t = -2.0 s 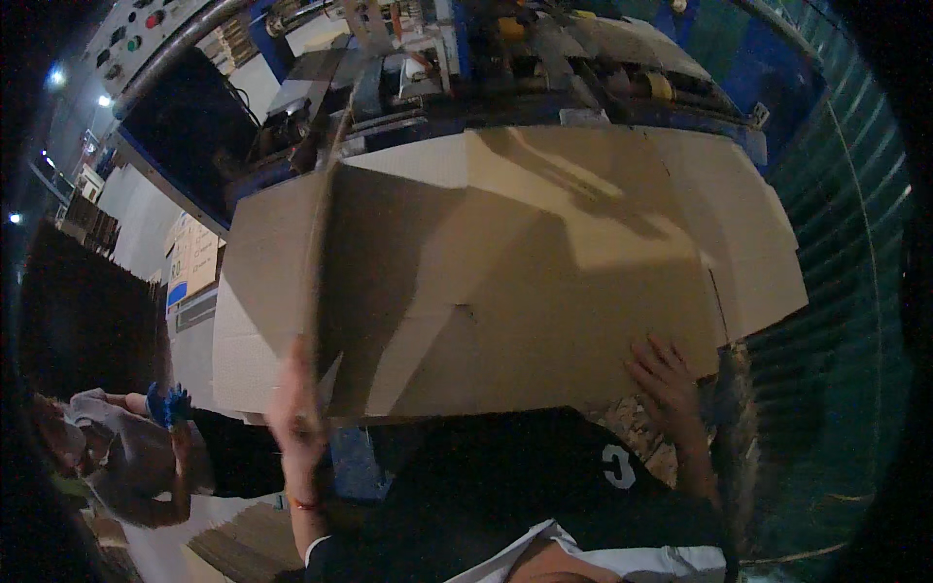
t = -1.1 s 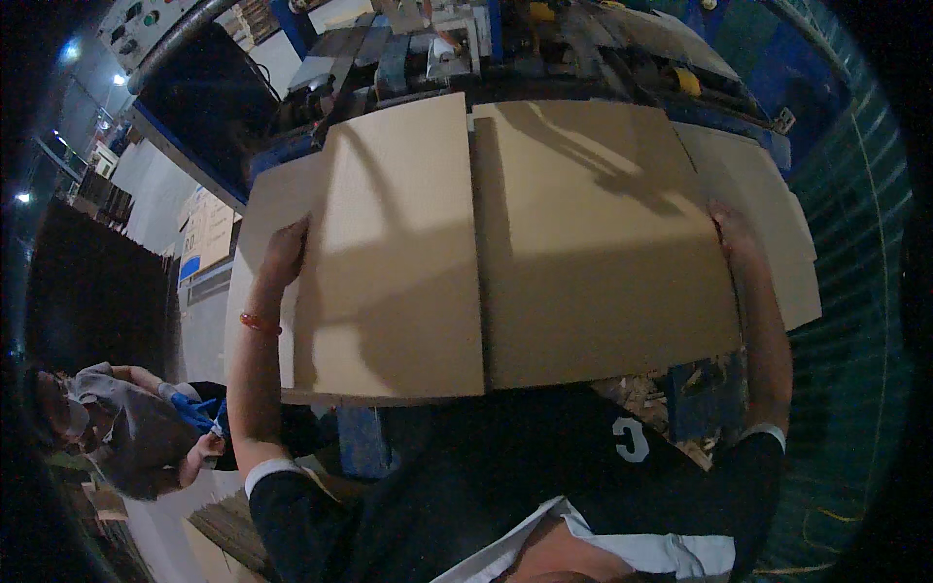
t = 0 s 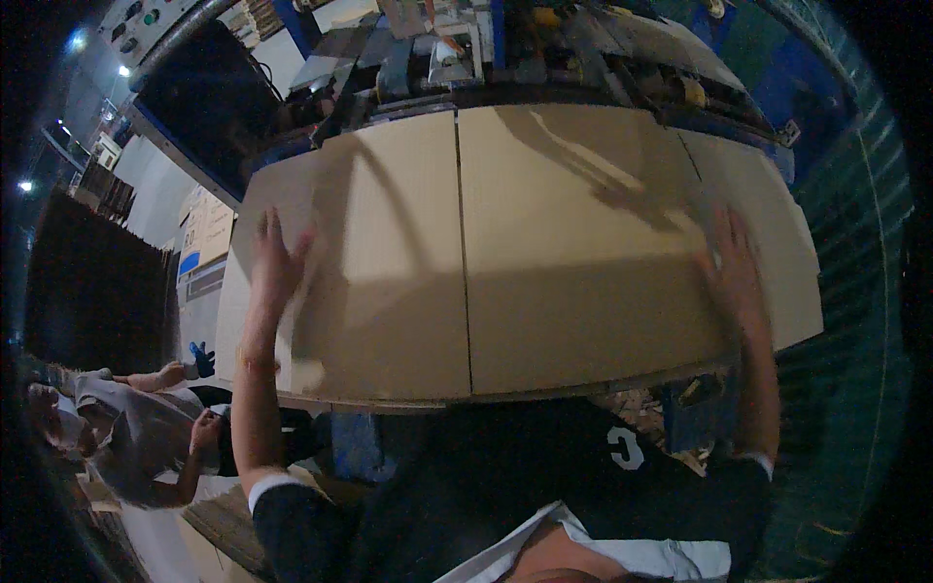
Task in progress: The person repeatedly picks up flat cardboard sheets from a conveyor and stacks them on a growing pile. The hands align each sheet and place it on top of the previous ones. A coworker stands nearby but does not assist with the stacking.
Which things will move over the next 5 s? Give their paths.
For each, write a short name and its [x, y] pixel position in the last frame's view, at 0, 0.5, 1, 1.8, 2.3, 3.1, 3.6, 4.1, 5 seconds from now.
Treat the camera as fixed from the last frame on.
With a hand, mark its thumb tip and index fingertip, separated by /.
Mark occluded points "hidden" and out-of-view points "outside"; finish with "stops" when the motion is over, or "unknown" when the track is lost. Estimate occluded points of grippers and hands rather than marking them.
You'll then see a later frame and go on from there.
flat brown cardboard box blank: [503, 248] [487, 252] [487, 184] hidden hidden hidden hidden hidden hidden
flat brown cardboard box blank: hidden hidden [505, 341] [439, 265] [488, 281] [513, 228] [507, 97] hidden hidden
left hand: [309, 228]/[276, 200] [404, 410]/[385, 333] [381, 313]/[357, 255] [280, 343]/[252, 364] [220, 362]/[213, 341] [374, 344]/[389, 301] [372, 194]/[361, 146] [229, 346]/[228, 346] [297, 404]/[272, 364]
right hand: [702, 255]/[720, 211] [661, 373]/[679, 307] [670, 306]/[670, 257] [647, 289]/[656, 250] [843, 320]/[852, 311] [633, 357]/[634, 302] [601, 190]/[611, 146] [796, 298]/[792, 295] [690, 398]/[704, 370]

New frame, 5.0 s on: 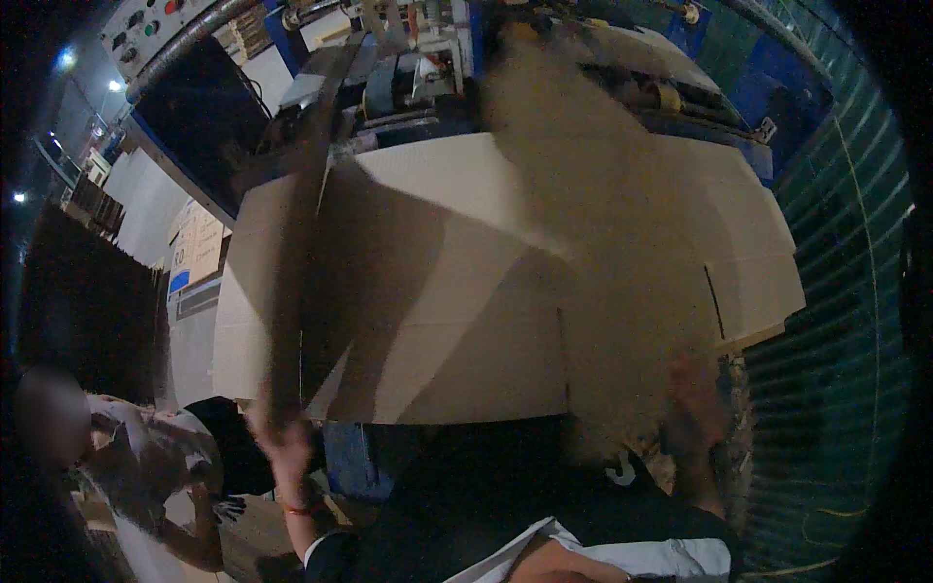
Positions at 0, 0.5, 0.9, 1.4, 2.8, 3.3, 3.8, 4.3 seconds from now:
flat brown cardboard box blank: [496, 277] [489, 237] [473, 134] hidden hidden hidden hidden hidden
flat brown cardboard box blank: hidden hidden [500, 275] [488, 260] [481, 199] [475, 100] hidden hidden
flat brown cardboard box blank: hidden hidden hidden hidden [496, 338] [496, 338] [484, 252] [506, 297]
left hand: [292, 409]/[267, 370] [369, 346]/[385, 306] [371, 197]/[371, 157] [213, 371]/[214, 368] [375, 300]/[377, 252] [307, 233]/[281, 209] [187, 356]/[180, 349] [333, 413]/[325, 382]
right hand: [680, 387]/[692, 357] [612, 340]/[605, 293] [583, 201]/[582, 156] [781, 292]/[783, 293] [611, 290]/[605, 242] [645, 207]/[652, 183] [805, 284]/[806, 281] [663, 397]/[660, 375]

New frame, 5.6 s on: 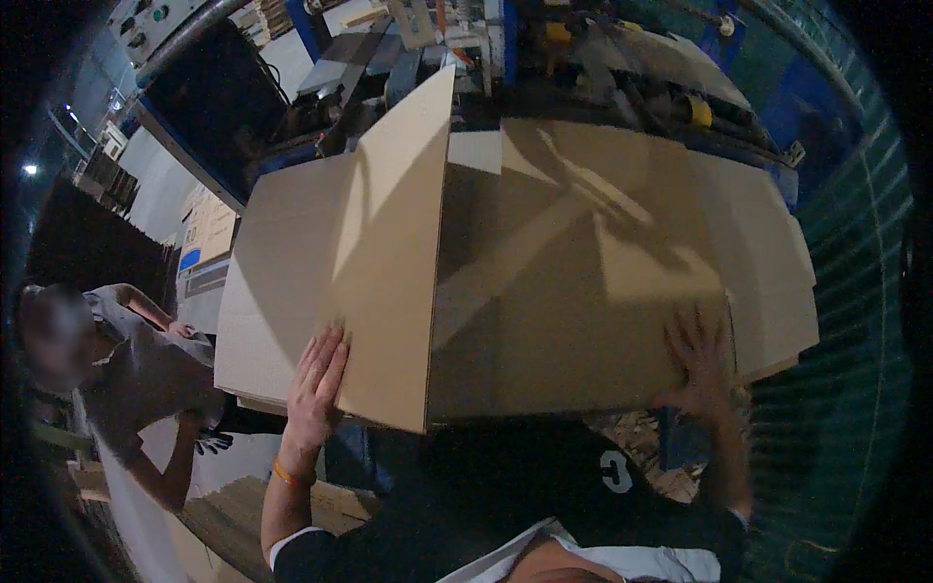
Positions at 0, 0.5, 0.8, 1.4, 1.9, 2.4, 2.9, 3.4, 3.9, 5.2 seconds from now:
flat brown cardboard box blank: [518, 277] [507, 266] [494, 182] [487, 72] hidden hidden hidden hidden hidden hidden
flat brown cardboard box blank: hidden hidden [504, 325] [506, 265] [519, 250] [515, 288] [504, 244] [503, 248] [506, 247] hidden
left hand: [350, 382]/[351, 341] [354, 382]/[359, 344] [355, 277]/[351, 230] [234, 360]/[234, 365] [168, 317]/[167, 308] [401, 414]/[425, 387] [381, 361]/[395, 325] [314, 228]/[314, 232] [370, 301]/[346, 252] [208, 360]/[191, 356]
right hand: [652, 392]/[668, 320] [635, 392]/[634, 329] [618, 279]/[617, 227] [797, 328]/[800, 325] [836, 311]/[843, 300] [615, 429]/[603, 406] [660, 303]/[658, 264] [689, 202]/[691, 201] [687, 244]/[695, 208] [813, 331]/[812, 329]

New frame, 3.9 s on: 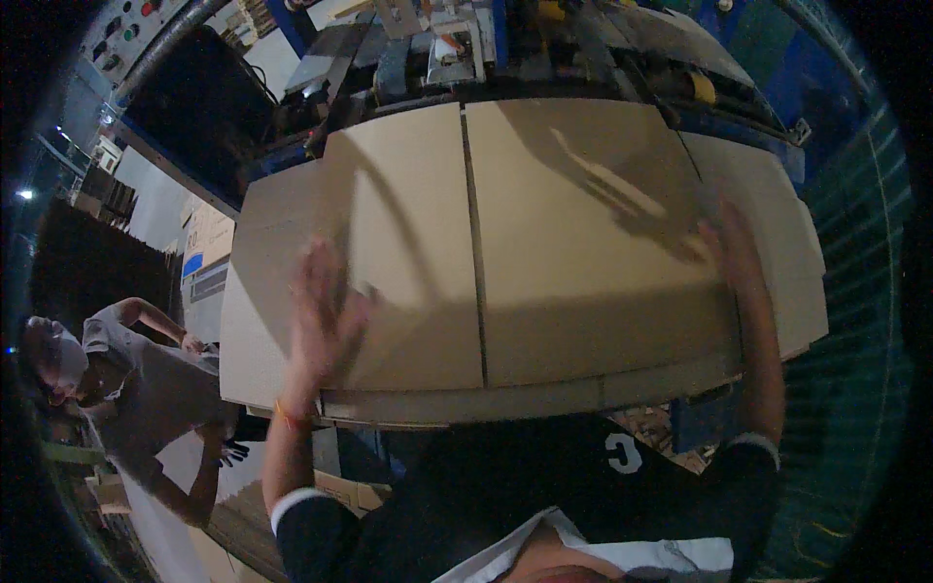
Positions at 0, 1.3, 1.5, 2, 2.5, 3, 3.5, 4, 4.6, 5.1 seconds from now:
flat brown cardboard box blank: hidden [508, 259] [509, 237] [484, 221] [461, 292] [516, 281] [505, 146] [504, 62] hidden hidden
flat brown cardboard box blank: hidden hidden hidden hidden hidden hidden [515, 297] [513, 263] [517, 317] [522, 280]
left hand: [372, 307]/[344, 258] [215, 377]/[198, 373] [198, 357]/[190, 350] [181, 294]/[179, 287] [207, 395]/[202, 383] [407, 408]/[427, 385] [387, 227]/[391, 187] [262, 373]/[240, 373] [239, 394]/[222, 376] [396, 396]/[414, 364]
right hand: [699, 232]/[707, 194] [825, 317]/[823, 315] [835, 312]/[832, 303] [790, 275]/[799, 265] [833, 336]/[843, 325] [603, 418]/[591, 396] [601, 236]/[603, 180] [797, 321]/[802, 317] [797, 385]/[817, 367] [638, 391]/[629, 352]

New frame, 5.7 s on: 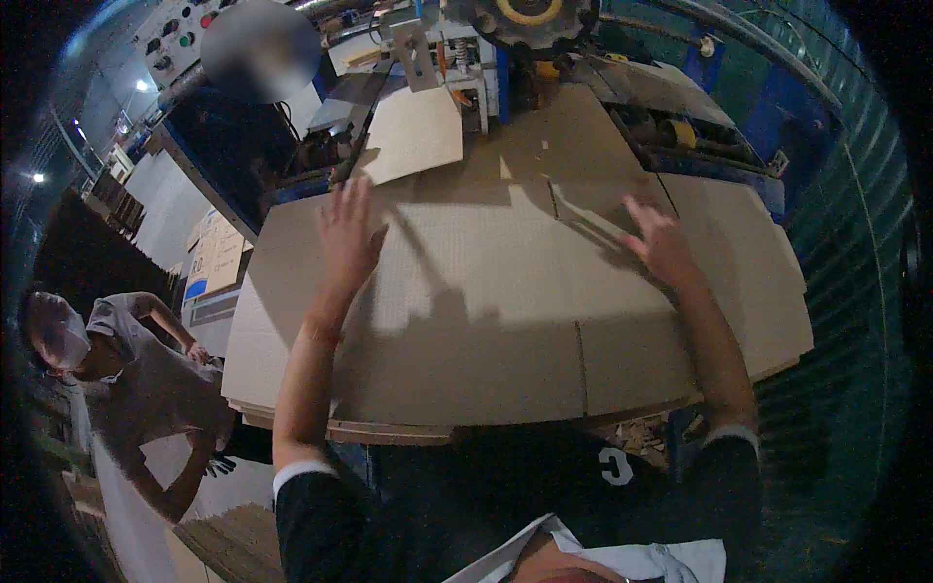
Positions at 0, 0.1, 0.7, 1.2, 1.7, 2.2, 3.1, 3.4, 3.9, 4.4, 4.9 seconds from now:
flat brown cardboard box blank: [510, 299] [510, 299] [475, 297] [504, 322] [511, 307] [493, 180] hidden hidden hidden hidden hidden
flat brown cardboard box blank: hidden hidden hidden hidden hidden [497, 326] [462, 292] [504, 305] [517, 316] [507, 240] [507, 124]
left hand: [367, 229]/[352, 188] [305, 287]/[265, 270] [258, 350]/[229, 362] [246, 400]/[234, 382] [398, 408]/[422, 378] [409, 231]/[421, 202] [256, 374]/[258, 376] [236, 359]/[239, 350] [405, 421]/[425, 398] [386, 323]/[400, 294] [287, 307]/[258, 292]
right hand: [632, 240]/[637, 203] [693, 266]/[705, 236] [774, 275]/[782, 264] [711, 398]/[729, 371] [624, 417]/[616, 378] [611, 239]/[607, 207] [735, 252]/[733, 232] [830, 314]/[841, 292] [607, 443]/[592, 431] [604, 336]/[599, 283] [726, 300]/[744, 275]

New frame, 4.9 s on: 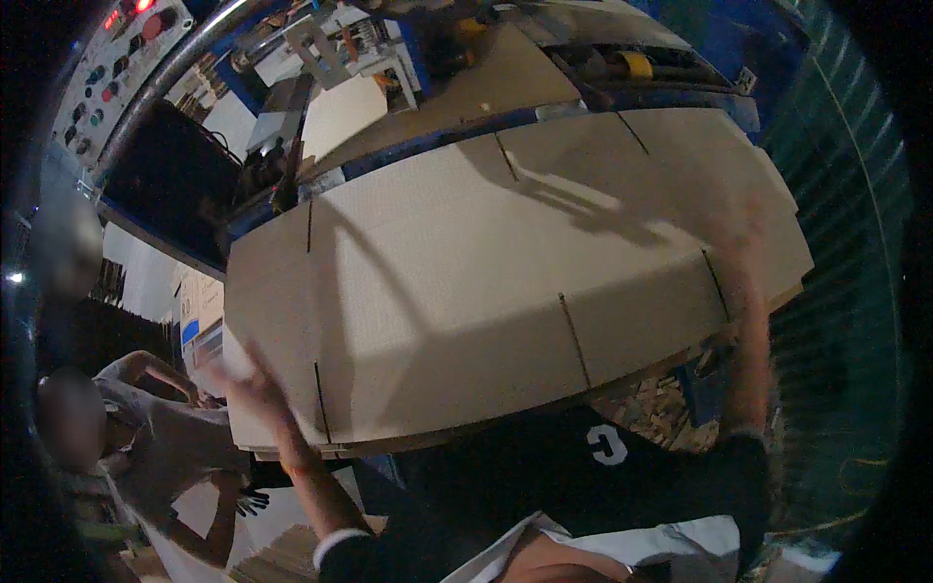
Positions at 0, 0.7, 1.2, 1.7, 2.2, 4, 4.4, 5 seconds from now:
flat brown cardboard box blank: [474, 277] [462, 264] [492, 280] [489, 265] [479, 269] hidden hidden hidden
flat brown cardboard box blank: hidden hidden hidden hidden hidden [415, 308] [412, 297] [487, 294]
left hand: [260, 343]/[230, 335] [223, 409]/[224, 398] [394, 425]/[403, 393] [307, 349]/[291, 314] [314, 314]/[290, 284] [277, 403]/[255, 428] [226, 415]/[222, 420] [392, 425]/[401, 396]
right hand: [716, 237]/[732, 207] [812, 239]/[820, 224] [633, 390]/[616, 378] [681, 216]/[682, 201] [656, 172]/[660, 170] [683, 232]/[689, 199] [775, 223]/[782, 201] [635, 393]/[618, 378]

